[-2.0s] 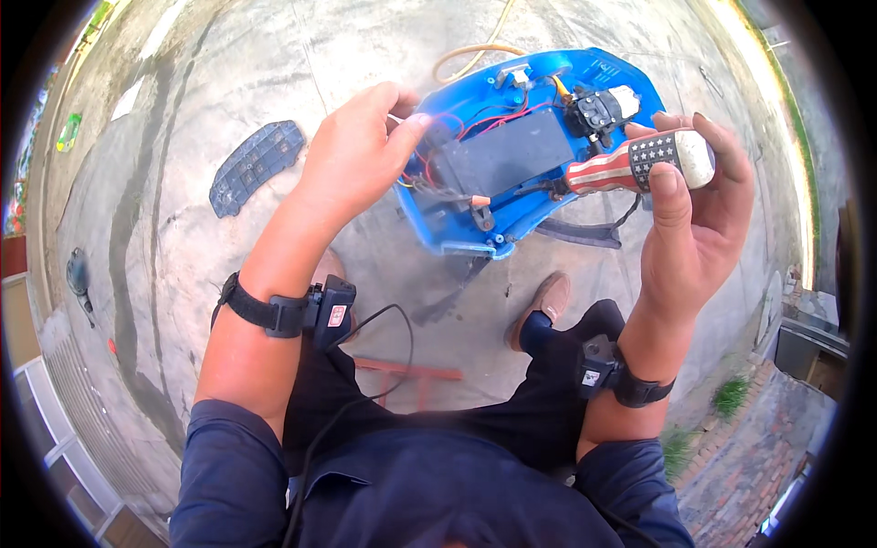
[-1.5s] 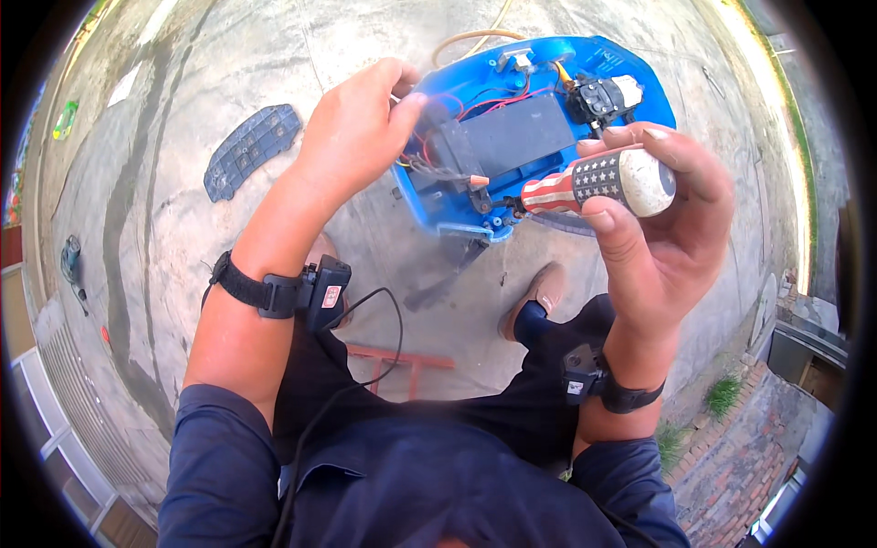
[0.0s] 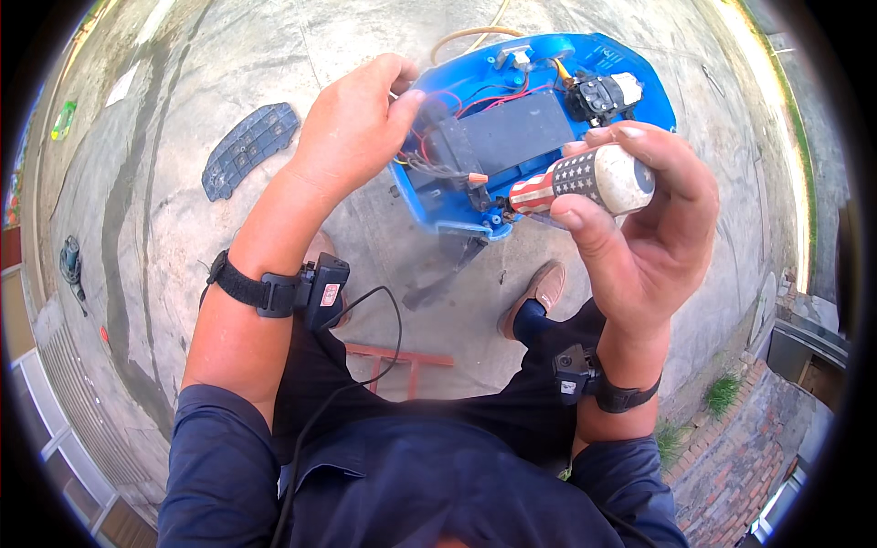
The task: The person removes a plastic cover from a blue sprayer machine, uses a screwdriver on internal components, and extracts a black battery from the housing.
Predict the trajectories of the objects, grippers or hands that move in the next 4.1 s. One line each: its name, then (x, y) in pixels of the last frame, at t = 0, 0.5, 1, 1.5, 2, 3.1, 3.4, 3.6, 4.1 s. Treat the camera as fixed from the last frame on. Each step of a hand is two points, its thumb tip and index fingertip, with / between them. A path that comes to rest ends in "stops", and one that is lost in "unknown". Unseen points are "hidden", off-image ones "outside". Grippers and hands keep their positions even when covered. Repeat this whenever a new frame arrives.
stars-and-stripes screwdriver: (570, 182) (589, 165) (581, 164) (549, 169) (542, 182) (558, 173) (553, 181) (548, 189) (535, 180)
left hand: (413, 98)/(407, 78) (419, 97)/(411, 78) (419, 96)/(410, 77) (409, 100)/(402, 81) (408, 101)/(400, 81) (551, 233)/(615, 183) (558, 214)/(626, 174) (529, 257)/(604, 182) (529, 248)/(601, 175)
right hand: (555, 210)/(634, 129) (589, 167)/(648, 109) (584, 173)/(638, 108) (527, 172)/(586, 91) (505, 223)/(564, 123) (543, 238)/(566, 99) (492, 236)/(536, 130) (518, 243)/(526, 153) (504, 239)/(518, 129)

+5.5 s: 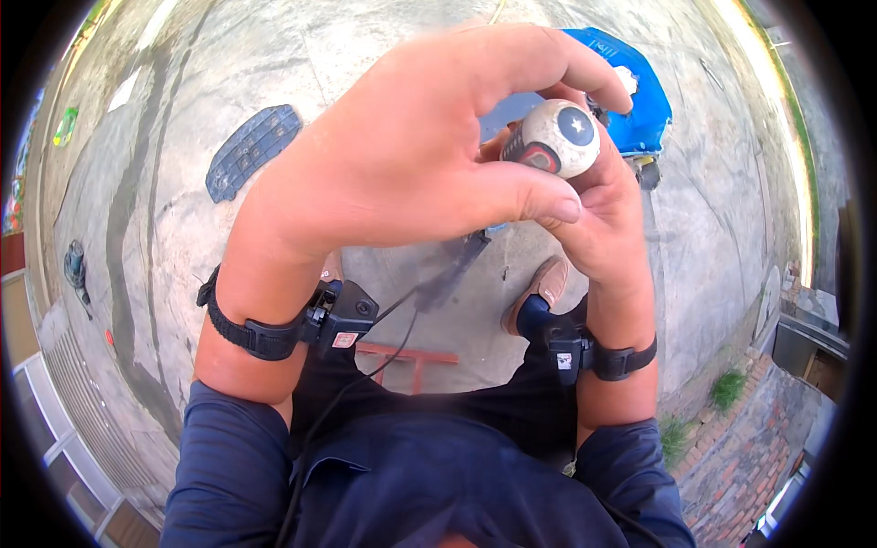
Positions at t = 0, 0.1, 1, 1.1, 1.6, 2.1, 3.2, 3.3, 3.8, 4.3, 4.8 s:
stars-and-stripes screwdriver: (545, 142) (549, 141) (591, 127) (588, 121) (580, 126) (558, 124) (533, 102) (529, 103) (536, 120) (536, 118) (499, 111)
left hand: (542, 188)/(601, 110) (543, 201)/(603, 114) (572, 197)/(588, 127) (571, 176)/(590, 110) (566, 166)/(593, 96) (561, 181)/(586, 104) (547, 149)/(600, 61) (555, 159)/(605, 69) (552, 165)/(594, 72) (615, 173)/(625, 85) (531, 178)/(562, 76)
right hand: (513, 196)/(520, 108) (518, 205)/(516, 114) (569, 190)/(558, 111) (568, 196)/(561, 104) (557, 197)/(551, 111) (557, 181)/(535, 99) (507, 178)/(506, 118) (507, 182)/(506, 123) (508, 189)/(503, 115) (509, 192)/(498, 142) (586, 140)/(580, 104)

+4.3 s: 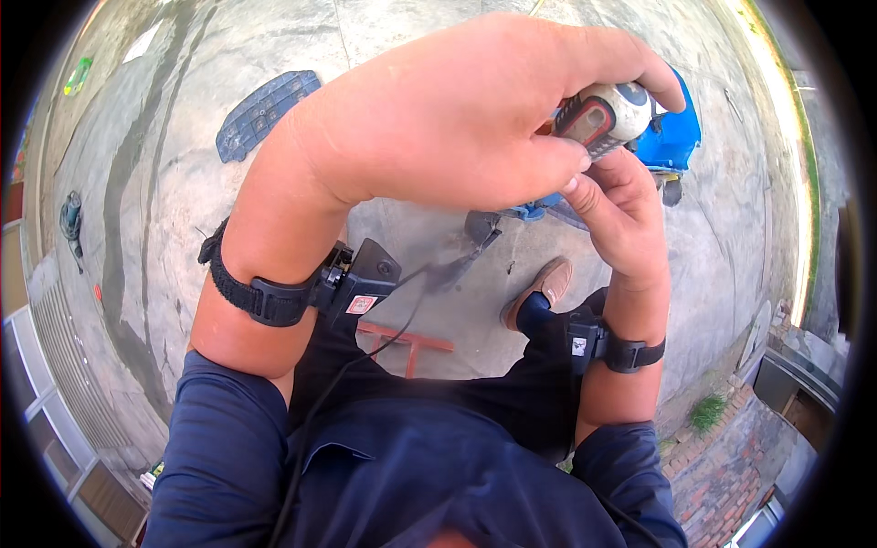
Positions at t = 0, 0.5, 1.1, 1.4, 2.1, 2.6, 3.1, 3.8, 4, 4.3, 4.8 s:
stars-and-stripes screwdriver: (598, 119) (578, 105) (569, 124) (558, 91) outside outside outside outside outside outside outside
left hand: (671, 185)/(683, 107) (603, 174)/(635, 87) (564, 186)/(631, 93) (579, 149)/(600, 54) unknown
right hand: (557, 184)/(549, 135) (632, 149)/(630, 115) (631, 144)/(631, 123) (627, 144)/(629, 126) (519, 195)/(538, 191) (527, 182)/(537, 191) (550, 183)/(550, 183) (455, 100)/(463, 93) (419, 74)/(429, 64) (514, 91)/(522, 85) (511, 154)/(534, 131)

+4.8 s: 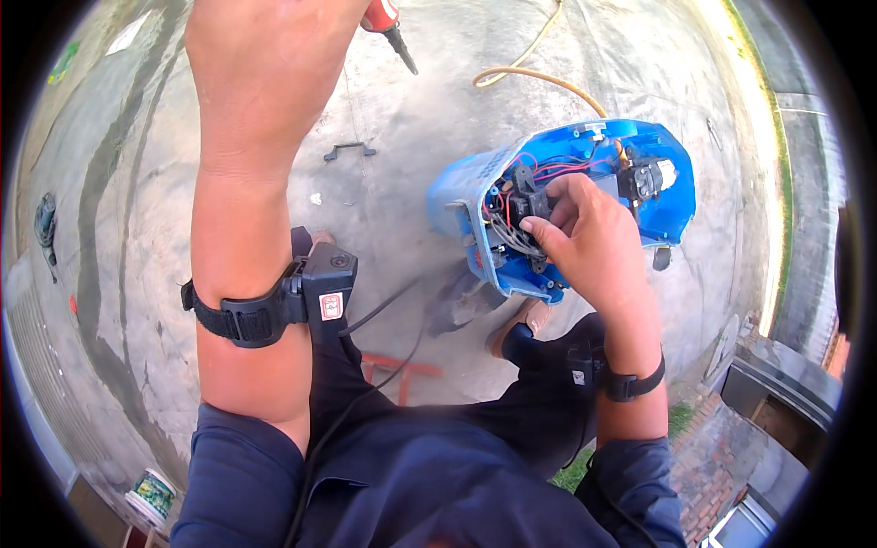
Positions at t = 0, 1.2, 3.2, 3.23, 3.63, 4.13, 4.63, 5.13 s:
stars-and-stripes screwdriver: (382, 18) (421, 3) (330, 37) (331, 36) (349, 33) (368, 76) (518, 165) (509, 160)
black rectangular battery: (545, 203) (545, 203) (564, 215) (564, 214) (562, 217) (577, 217) (593, 216) (632, 199)
black plastic battery bracket: (532, 205) (608, 252) (363, 148) stops
left hand: outside outside outside outside outside (408, 14)/outside (532, 196)/(523, 155) (516, 178)/(515, 150)
right hand: (532, 229)/(554, 206) (615, 249)/(621, 218) (592, 241)/(576, 187) (589, 240)/(573, 184) (578, 235)/(561, 184) (596, 241)/(582, 185) (616, 247)/(602, 185) (653, 245)/(663, 177)

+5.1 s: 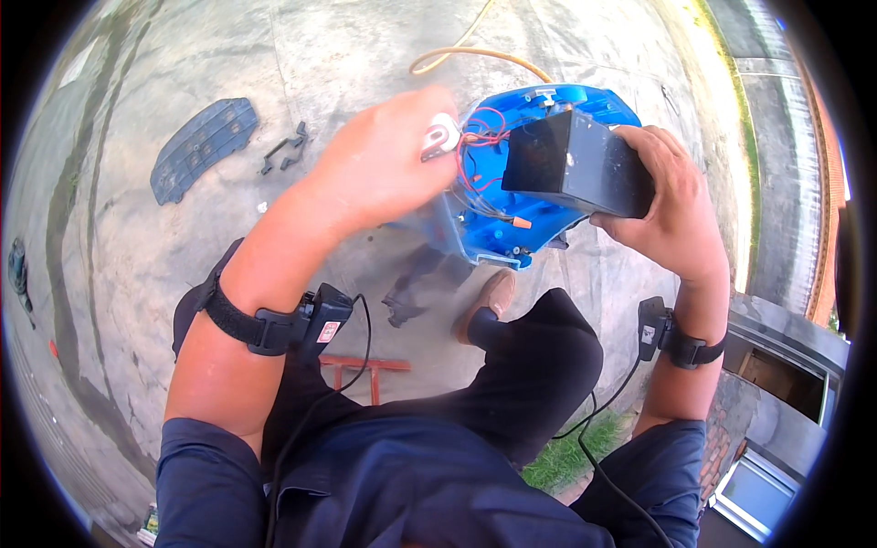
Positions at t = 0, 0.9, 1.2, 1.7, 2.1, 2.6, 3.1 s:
stars-and-stripes screwdriver: (440, 138) (428, 135) (419, 136) (410, 134) (410, 134) (402, 131) (413, 133)
black rectangular battery: (578, 164) (620, 242) (597, 244) (563, 255) (550, 256) (540, 268) (543, 268)
left hand: (450, 156)/(446, 127) (446, 158)/(438, 133) (442, 157)/(432, 129) (437, 154)/(421, 123) (438, 157)/(424, 129) (426, 155)/(415, 125) (437, 158)/(426, 131)
right hand: (609, 212)/(613, 138) (650, 269)/(635, 222) (634, 265)/(606, 219) (606, 264)/(566, 221) (600, 255)/(561, 219) (604, 245)/(559, 216) (596, 238)/(553, 214)

